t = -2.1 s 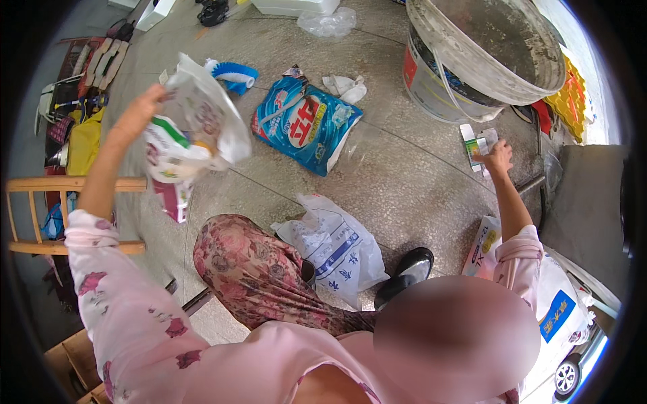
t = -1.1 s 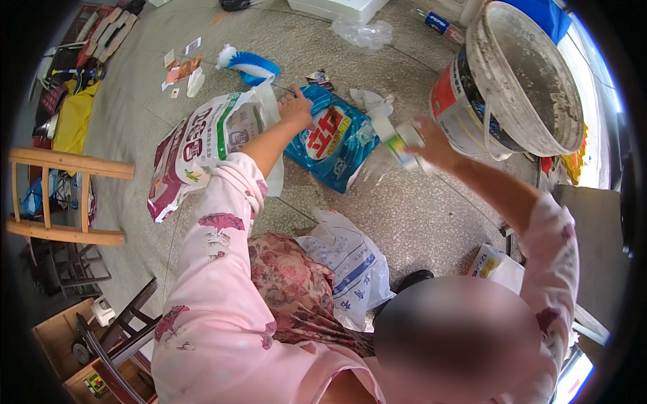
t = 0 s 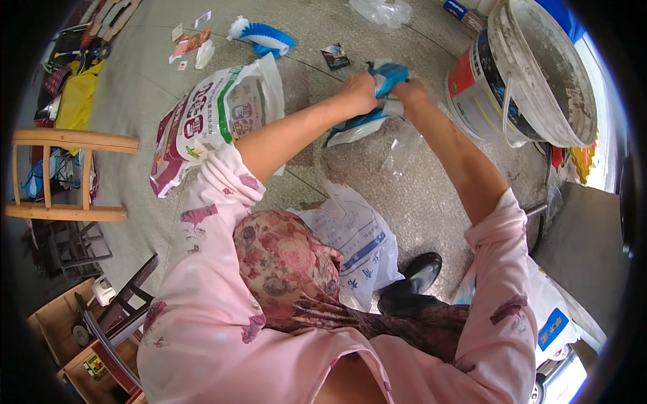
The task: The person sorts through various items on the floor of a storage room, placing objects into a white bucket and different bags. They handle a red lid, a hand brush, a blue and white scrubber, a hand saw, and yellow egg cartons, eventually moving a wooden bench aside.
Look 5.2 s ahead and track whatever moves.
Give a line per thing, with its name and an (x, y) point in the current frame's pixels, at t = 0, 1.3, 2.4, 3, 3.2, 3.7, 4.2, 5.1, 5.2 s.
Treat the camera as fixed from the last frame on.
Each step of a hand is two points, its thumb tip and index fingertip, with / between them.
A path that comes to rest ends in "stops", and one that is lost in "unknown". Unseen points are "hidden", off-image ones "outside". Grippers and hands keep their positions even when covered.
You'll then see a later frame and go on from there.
white and maroon rice sack: (214, 119) (214, 119) (214, 119) (208, 127) (205, 125) (220, 125) (280, 85) (414, 120) (406, 110)
small green and white carton: hidden (415, 71) (372, 84) (356, 74) (351, 71) (338, 64) hidden hidden hidden
blue detergent bag: (372, 101) (389, 114) (378, 141) (376, 120) (312, 101) (301, 107) (325, 139) hidden hidden
white plastic bag with blue print: (354, 242) (353, 205) (336, 138) (341, 80) (282, 64) (278, 71) (348, 89) hidden hidden
left hand: (369, 97)/(363, 84) (345, 164)/(352, 154) (353, 69)/(363, 69) (225, 115)/(228, 91) (235, 108)/(242, 79) (241, 104)/(247, 66) (313, 96)/(339, 65) (374, 155)/(439, 119) (366, 138)/(428, 103)
right hand: (386, 86)/(393, 85) (410, 94)/(417, 104) (378, 122)/(370, 104) (395, 87)/(384, 76) (349, 84)/(344, 75) (330, 96)/(336, 93) (309, 115)/(311, 114) (329, 130)/(330, 128) (323, 123)/(322, 122)

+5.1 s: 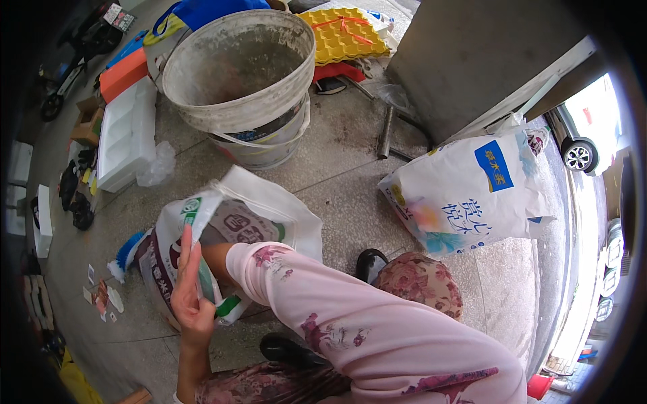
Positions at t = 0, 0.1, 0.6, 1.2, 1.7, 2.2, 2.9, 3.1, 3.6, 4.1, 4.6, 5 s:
white and maroon rice sack: (207, 242) (201, 240) (168, 293) (159, 341) (153, 340) stops
blue and white scrubber brush: (127, 254) (127, 254) (127, 254) (127, 254) (136, 251) (143, 249) (147, 236) (141, 240) (96, 270) (97, 294) (118, 283) (109, 261)
crumpled clear plastic bag: (157, 165) (157, 165) (157, 165) (157, 165) (157, 165) (160, 182) (172, 197) (178, 203) (138, 252) (137, 321) (134, 333) (134, 333)
small dark sachet: (166, 230) (166, 230) (166, 230) (166, 230) (166, 230) (166, 230) (175, 222) (175, 220) (145, 237) hidden hidden hidden
left hand: (204, 299)/(198, 241) (197, 290)/(189, 236) (152, 289)/(140, 261) (134, 335)/(127, 325) (134, 256)/(124, 239) (147, 239)/(139, 228) (149, 237)/(136, 227) (139, 240)/(126, 230) (75, 274)/(79, 264) (80, 298)/(86, 286) (97, 283)/(102, 275) (90, 256)/(97, 249)
right hand: (213, 273)/(213, 271) (204, 275)/(204, 274) (214, 241)/(203, 235) (253, 191)/(247, 189) (194, 173)/(175, 169) (183, 199)/(178, 187) (203, 213)/(194, 209) (198, 212)/(192, 202) (168, 224)/(165, 226) (165, 320)/(152, 310) (158, 255)/(154, 261) (137, 231)/(140, 248)

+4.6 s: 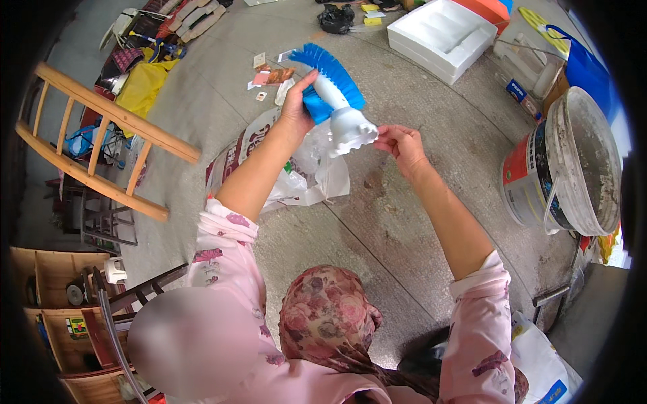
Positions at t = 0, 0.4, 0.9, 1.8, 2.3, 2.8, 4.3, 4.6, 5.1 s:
blue and white scrubber brush: (331, 96) (353, 78) (414, 159) (427, 157) (427, 148) (437, 240) hidden (578, 169) (581, 165)
left hand: (313, 70)/(321, 71) (348, 51)/(349, 54) (309, 164)/(304, 160) (401, 312)/(430, 274) (375, 337)/(386, 328) (347, 387)/(353, 375) unknown
right hand: (387, 132)/(377, 130) (413, 103)/(385, 109) (418, 165)/(411, 162) (439, 170)/(425, 167) (420, 155)/(408, 158) (428, 243)/(416, 240) unknown

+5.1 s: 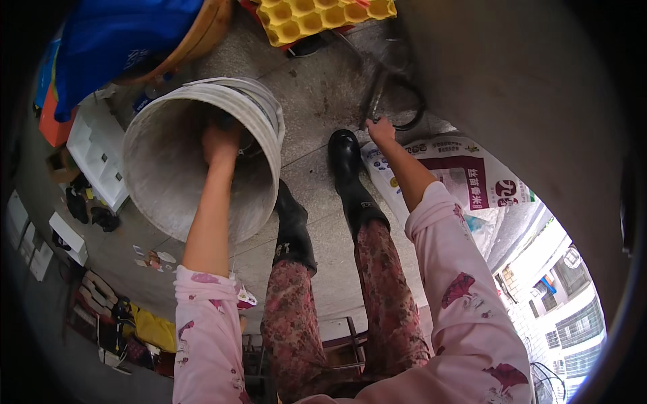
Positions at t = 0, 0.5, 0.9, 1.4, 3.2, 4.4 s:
blue and white scrubber brush: (202, 162) (200, 143) (199, 130) stops
U-shaped bike lock: (394, 101) (390, 98) (392, 119) (370, 342) (217, 132) hidden
left hand: (237, 119)/(212, 113) (211, 107)/(206, 99) (210, 150)/(193, 143) (265, 299)/(274, 259) (203, 131)/(209, 122) (297, 181)/(264, 159)
right hand: (363, 121)/(376, 119) (366, 114)/(379, 115) (394, 145)/(400, 139) (441, 319)/(425, 296) (370, 107)/(374, 109) (335, 82)/(343, 72)

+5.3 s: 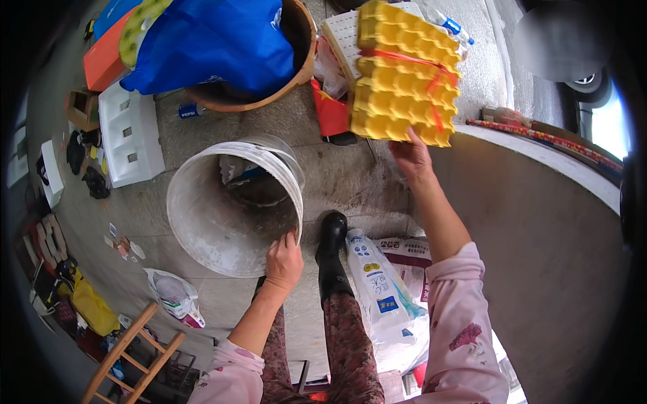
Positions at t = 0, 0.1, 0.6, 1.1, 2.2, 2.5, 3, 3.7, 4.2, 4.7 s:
tied yellow egg trays: (406, 76) (416, 72) (379, 150) (401, 235) (350, 241) (348, 235) (351, 290) outside outside outside
long metal rod: (372, 151) (372, 151) (372, 151) (372, 151) (363, 145) (356, 146) (370, 162) (342, 323) (318, 308) (310, 350)
small red flag: (332, 113) (332, 113) (332, 113) (332, 113) (332, 113) (332, 113) (365, 121) (374, 111) stops
left hand: (297, 245)/(294, 231) (295, 246)/(292, 232) (297, 246)/(293, 238) (309, 250)/(294, 225) (330, 283)/(340, 274) (335, 279)/(345, 268) (336, 300)/(348, 293) (322, 375)/(340, 374) (293, 371)/(298, 370) (271, 377)/(261, 373)
right hand: (411, 126)/(404, 121) (424, 125)/(415, 120) (419, 184)/(415, 172) (403, 273)/(415, 259) (363, 162)/(371, 160) (353, 157)/(359, 156) (405, 244)/(411, 251) (451, 375)/(464, 374) (410, 365)/(426, 364) (382, 384)/(403, 372)

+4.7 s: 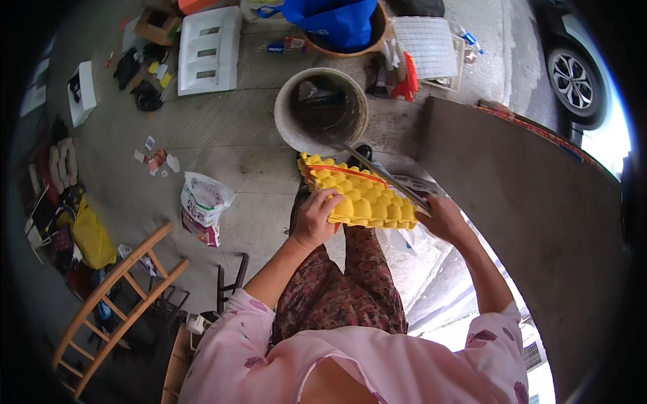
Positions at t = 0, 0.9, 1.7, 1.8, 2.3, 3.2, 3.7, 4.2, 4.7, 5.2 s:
dirty white bucket: (320, 111) (320, 111) (320, 111) (320, 111) (320, 111) (320, 111) (320, 111) (324, 122) (364, 134) (390, 134)
tied yellow egg trays: (359, 194) (347, 203) (425, 161) (428, 160) (490, 155) (420, 142) (427, 133) stops
long metal rod: (380, 174) (373, 164) (372, 168) (372, 168) (372, 168) (372, 168) (372, 168) (368, 149) (403, 172) (421, 177)
left hand: (339, 213)/(339, 198) (267, 187)/(280, 174) (371, 145)/(408, 141) (389, 154)/(425, 149) (408, 156)/(434, 118) (366, 97)/(371, 79) (293, 119)/(270, 102) (289, 145)/(286, 135) (330, 159)/(325, 144) (353, 143)/(341, 128)
right hand: (417, 212)/(428, 209) (411, 225)/(411, 214) (376, 233)/(403, 199) (378, 226)/(406, 193) (458, 217)/(473, 208) (425, 165)/(434, 165) (388, 176)/(379, 186) (397, 198)/(403, 205) (424, 214)/(429, 220) (441, 214)/(450, 208)

